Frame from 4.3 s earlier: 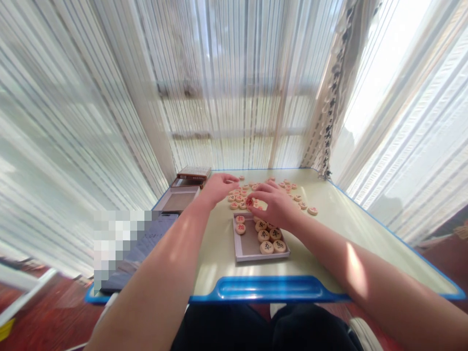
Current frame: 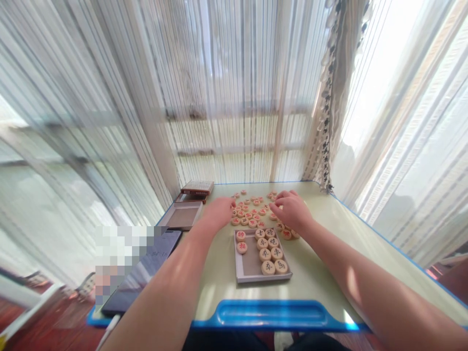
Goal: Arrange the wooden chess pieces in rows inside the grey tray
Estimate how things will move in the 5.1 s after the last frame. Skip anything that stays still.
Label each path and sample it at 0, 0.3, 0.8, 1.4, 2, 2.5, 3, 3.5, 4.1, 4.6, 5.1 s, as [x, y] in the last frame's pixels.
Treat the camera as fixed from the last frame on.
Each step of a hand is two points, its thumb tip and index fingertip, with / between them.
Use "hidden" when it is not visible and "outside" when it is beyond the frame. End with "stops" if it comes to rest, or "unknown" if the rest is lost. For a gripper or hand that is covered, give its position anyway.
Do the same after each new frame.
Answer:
round wooden chess piece with red character: hidden hidden hidden hidden hidden [265, 213] [262, 206] [259, 200] [255, 203] [260, 205] [256, 208]
left hand: [231, 209]/[235, 209] [233, 207]/[236, 204] [237, 211]/[247, 210] [236, 207]/[242, 206] [237, 211]/[249, 210] [225, 206]/[231, 206] [250, 209]/[250, 210] [260, 204]/[262, 198] [256, 206]/[254, 204] [258, 211]/[261, 209] [255, 209]/[257, 208]
right hand: [271, 202]/[274, 211] [276, 205]/[276, 206] [284, 207]/[276, 201] [269, 215]/[257, 218] [268, 214]/[265, 215] [268, 217]/[264, 211] [262, 206]/[262, 206] [262, 202]/[262, 201] [258, 210]/[256, 202] [268, 216]/[263, 203] [257, 214]/[255, 207]

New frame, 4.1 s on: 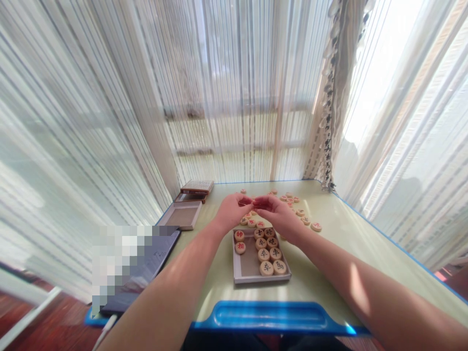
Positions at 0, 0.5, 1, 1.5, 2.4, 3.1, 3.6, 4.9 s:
round wooden chess piece with red character: [254, 203] [260, 205] [255, 208] [254, 209] [240, 243] stops
left hand: [254, 206]/[253, 204] [257, 211]/[259, 210] [253, 209]/[255, 208] [251, 211]/[253, 213] [236, 234]/[241, 229] [234, 220]/[238, 221] [235, 212]/[239, 208] [227, 203]/[235, 198]
right hand: [256, 210]/[255, 202] [267, 216]/[262, 203] [255, 215]/[254, 207] [255, 215]/[250, 209] [241, 248]/[238, 247] [242, 245]/[239, 239] [274, 208]/[270, 207] [271, 208]/[269, 202]

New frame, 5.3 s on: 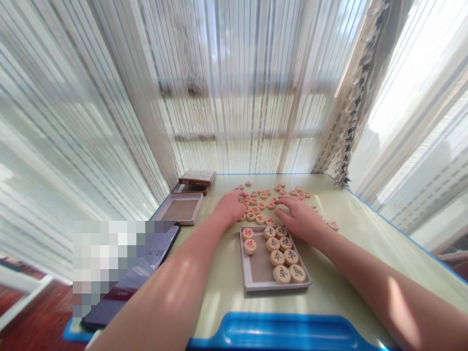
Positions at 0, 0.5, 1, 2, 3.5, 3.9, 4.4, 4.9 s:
round wooden chess piece with red character: hidden hidden hidden [262, 203] [254, 259] [251, 263] [252, 261] [251, 259]
left hand: [239, 206]/[247, 197] [245, 199]/[251, 195] [241, 201]/[240, 203] [265, 209]/[263, 198] [240, 206]/[240, 203] [248, 201]/[245, 202] [252, 200]/[248, 203] [257, 203]/[252, 209]
right hand: [278, 208]/[274, 204] [279, 208]/[277, 207] [279, 208]/[276, 205] [266, 216]/[261, 205] [256, 271]/[255, 263] [253, 274]/[250, 265] [253, 270]/[260, 270] [253, 267]/[256, 268]

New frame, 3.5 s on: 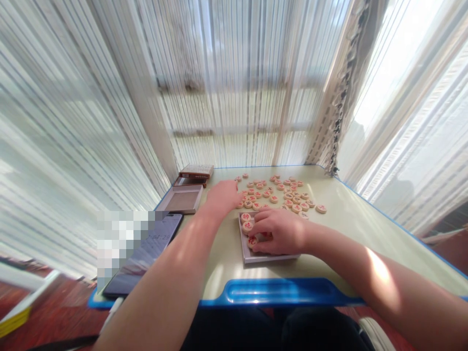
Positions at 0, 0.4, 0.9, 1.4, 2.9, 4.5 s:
left hand: [238, 195]/[238, 193] [244, 190]/[242, 191] [248, 189]/[245, 192] [253, 192]/[249, 197] [236, 197]/[242, 197] [239, 199]/[249, 198]
right hand: [253, 247]/[252, 242] [251, 250]/[248, 243] [251, 246]/[256, 247] [250, 244]/[253, 245] [274, 202]/[273, 201] [281, 204]/[276, 201]

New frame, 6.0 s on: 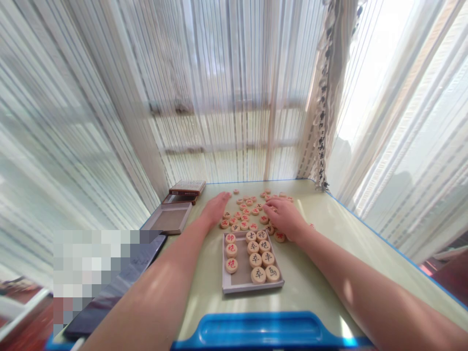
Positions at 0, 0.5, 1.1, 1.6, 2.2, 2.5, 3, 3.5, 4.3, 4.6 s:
left hand: [227, 195]/[229, 193] [231, 195]/[231, 193] [235, 187]/[226, 187] [239, 194]/[237, 195] [248, 195]/[248, 197] [246, 196]/[249, 197] [254, 197]/[261, 195] [261, 203]/[268, 206] [267, 204]/[268, 203] [263, 202]/[270, 201]
right hand: [266, 204]/[264, 209] [264, 203]/[263, 208] [275, 196]/[271, 199] [285, 192]/[277, 195] [288, 194]/[285, 189] [272, 204]/[269, 202] [284, 200]/[279, 201] [287, 199]/[282, 199] [290, 203]/[282, 198] [287, 205]/[280, 205]

